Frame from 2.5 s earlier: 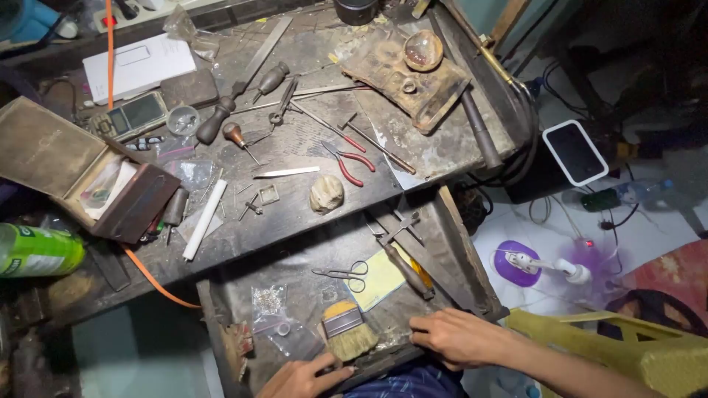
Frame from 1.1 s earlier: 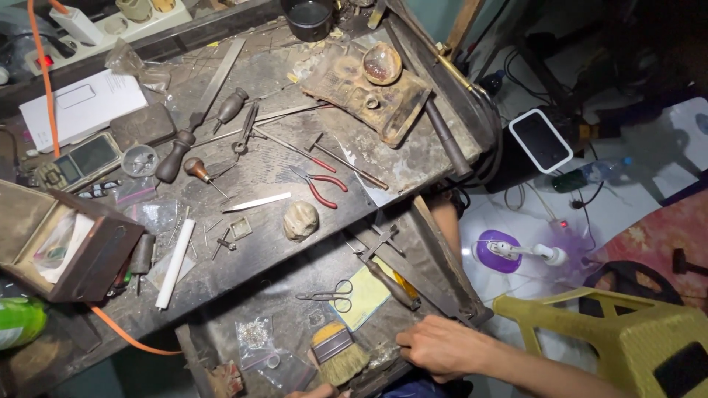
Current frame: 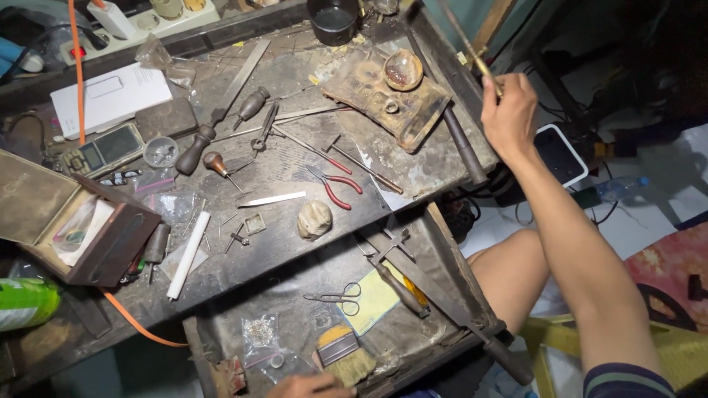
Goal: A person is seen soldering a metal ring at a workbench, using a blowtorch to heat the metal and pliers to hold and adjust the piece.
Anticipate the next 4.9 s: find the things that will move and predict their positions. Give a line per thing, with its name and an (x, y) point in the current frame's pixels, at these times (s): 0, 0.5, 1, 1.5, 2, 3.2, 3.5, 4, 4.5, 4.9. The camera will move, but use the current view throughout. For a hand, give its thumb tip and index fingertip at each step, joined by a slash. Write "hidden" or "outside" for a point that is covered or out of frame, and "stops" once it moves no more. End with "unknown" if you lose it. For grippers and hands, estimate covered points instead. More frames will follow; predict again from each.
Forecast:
brass blowtorch: (478, 61) (511, 137) (495, 156) (503, 157) (484, 159) (441, 152) (448, 151) (445, 151) (474, 161) (472, 168)
left hand: outside/(359, 394) (475, 216)/(465, 173) (499, 200)/(507, 208) (495, 198)/(509, 214) (482, 194)/(497, 210) (456, 187)/(469, 203) (463, 186)/(475, 206) (466, 185)/(480, 200) (482, 199)/(499, 208) (484, 220)/(473, 200)
right hand: (487, 79)/(494, 88) (512, 178)/(512, 183) (464, 342)/(453, 327) (427, 329)/(423, 326) (492, 256)/(493, 250) (483, 246)/(488, 246) (488, 245)/(494, 246) (485, 264)/(497, 256) (424, 338)/(421, 336) (414, 342)/(415, 327)

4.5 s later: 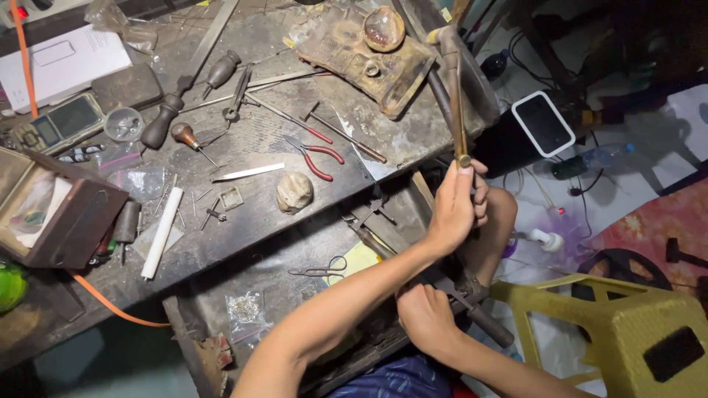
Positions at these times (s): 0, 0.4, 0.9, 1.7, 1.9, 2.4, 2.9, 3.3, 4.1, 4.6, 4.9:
brass blowtorch: (458, 124) (456, 132) (425, 134) (431, 132) (423, 131) (421, 129) (422, 130) (426, 132) (430, 133) stops
orange lighter: hidden hidden (463, 330) (453, 266) (451, 250) (446, 213) (435, 91) (420, 84) (406, 83) stops
left hand: (466, 164)/(484, 173) (469, 186)/(458, 166) (455, 190)/(447, 176) (454, 183)/(445, 169) (449, 182)/(441, 168) (443, 186)/(436, 165) (444, 187)/(437, 167) (451, 183)/(443, 169) (456, 188)/(448, 175) stops
right hand: (412, 308)/(409, 306) (401, 312)/(402, 298) (438, 289)/(467, 292) (409, 309)/(414, 313) (407, 310)/(415, 317) (446, 234)/(470, 233) (421, 93)/(433, 88) (400, 77)/(420, 90) (389, 83)/(396, 73) stops

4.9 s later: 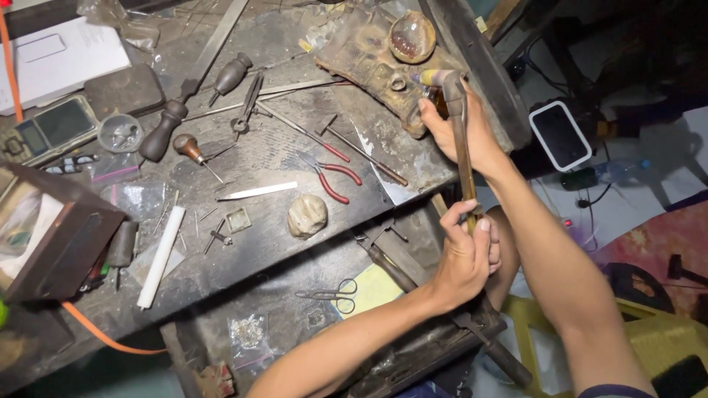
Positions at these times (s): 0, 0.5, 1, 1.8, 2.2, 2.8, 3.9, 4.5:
brass blowtorch: (464, 161) (464, 165) (466, 166) (465, 171) (467, 172) (469, 170) (480, 160) (482, 158)
orange lighter: (437, 101) (440, 103) (441, 103) (348, 294) (353, 306) stops
left hand: (489, 227)/(481, 212) (490, 228)/(481, 219) (494, 230)/(480, 230) (491, 235)/(479, 231) (492, 234)/(481, 226) (502, 240)/(482, 221) (380, 287)/(388, 286) (358, 231)/(351, 222)
right hand: (423, 100)/(429, 86) (421, 98)/(427, 81) (422, 100)/(424, 89) (361, 302)/(352, 276) (498, 238)/(523, 214) (474, 221)/(476, 219) (499, 211)/(510, 202) (501, 211)/(513, 202)

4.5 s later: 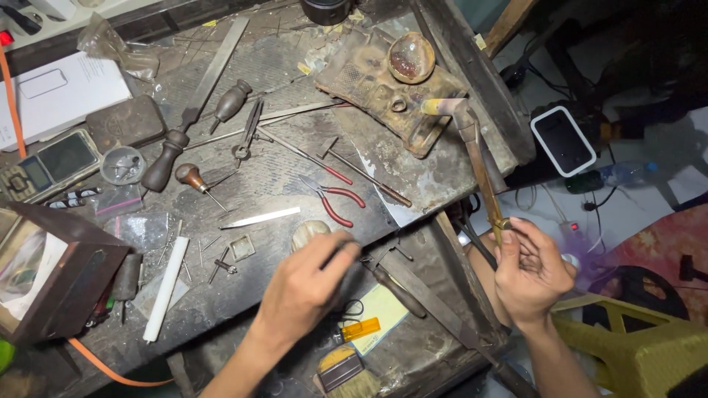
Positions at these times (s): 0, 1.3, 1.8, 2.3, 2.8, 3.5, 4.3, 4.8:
brass blowtorch: (481, 177) (489, 179) (491, 176) (493, 177) (491, 177) (489, 179) (487, 171) (494, 171)
left hand: (358, 260)/(352, 250) (336, 248)/(313, 230) (336, 247)/(313, 227) (332, 255)/(318, 224) (330, 253)/(317, 227) (410, 382)/(408, 378) outside/(424, 394) (419, 344)/(405, 325)
right hand: (503, 230)/(515, 221) (512, 231)/(525, 225) (517, 226)/(529, 221) (519, 228)/(531, 221) (516, 228)/(528, 221) (517, 231)/(528, 223) (515, 224)/(525, 217) (522, 228)/(532, 219)

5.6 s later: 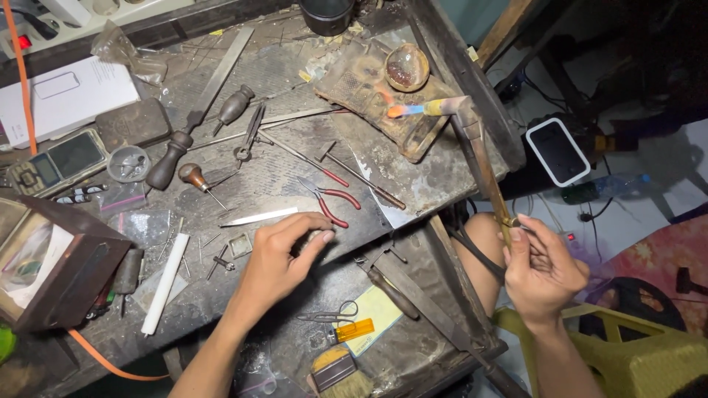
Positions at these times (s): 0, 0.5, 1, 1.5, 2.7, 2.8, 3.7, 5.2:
right hand: (514, 228)/(523, 219) (515, 228)/(523, 220) (512, 228)/(519, 220) (511, 228)/(519, 221) (505, 226)/(511, 218) (506, 226)/(511, 218) (504, 223)/(513, 214) (504, 219)/(511, 211)

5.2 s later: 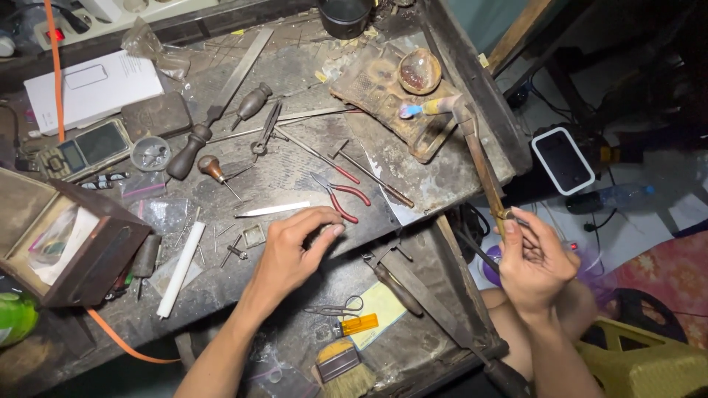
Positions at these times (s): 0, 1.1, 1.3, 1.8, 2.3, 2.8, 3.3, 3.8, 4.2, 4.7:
brass blowtorch: (483, 170) (481, 161) (479, 159) (488, 163) (500, 156) (491, 157) (487, 161) (485, 163) (478, 168) (473, 171)
right hand: (509, 219)/(516, 210) (508, 209)/(512, 197) (503, 206)/(509, 196) (518, 209)/(524, 200) (530, 194)/(535, 184) (515, 206)/(519, 197) (511, 210)/(516, 202) (511, 213)/(514, 206) (503, 218)/(507, 208) (501, 223)/(502, 211)

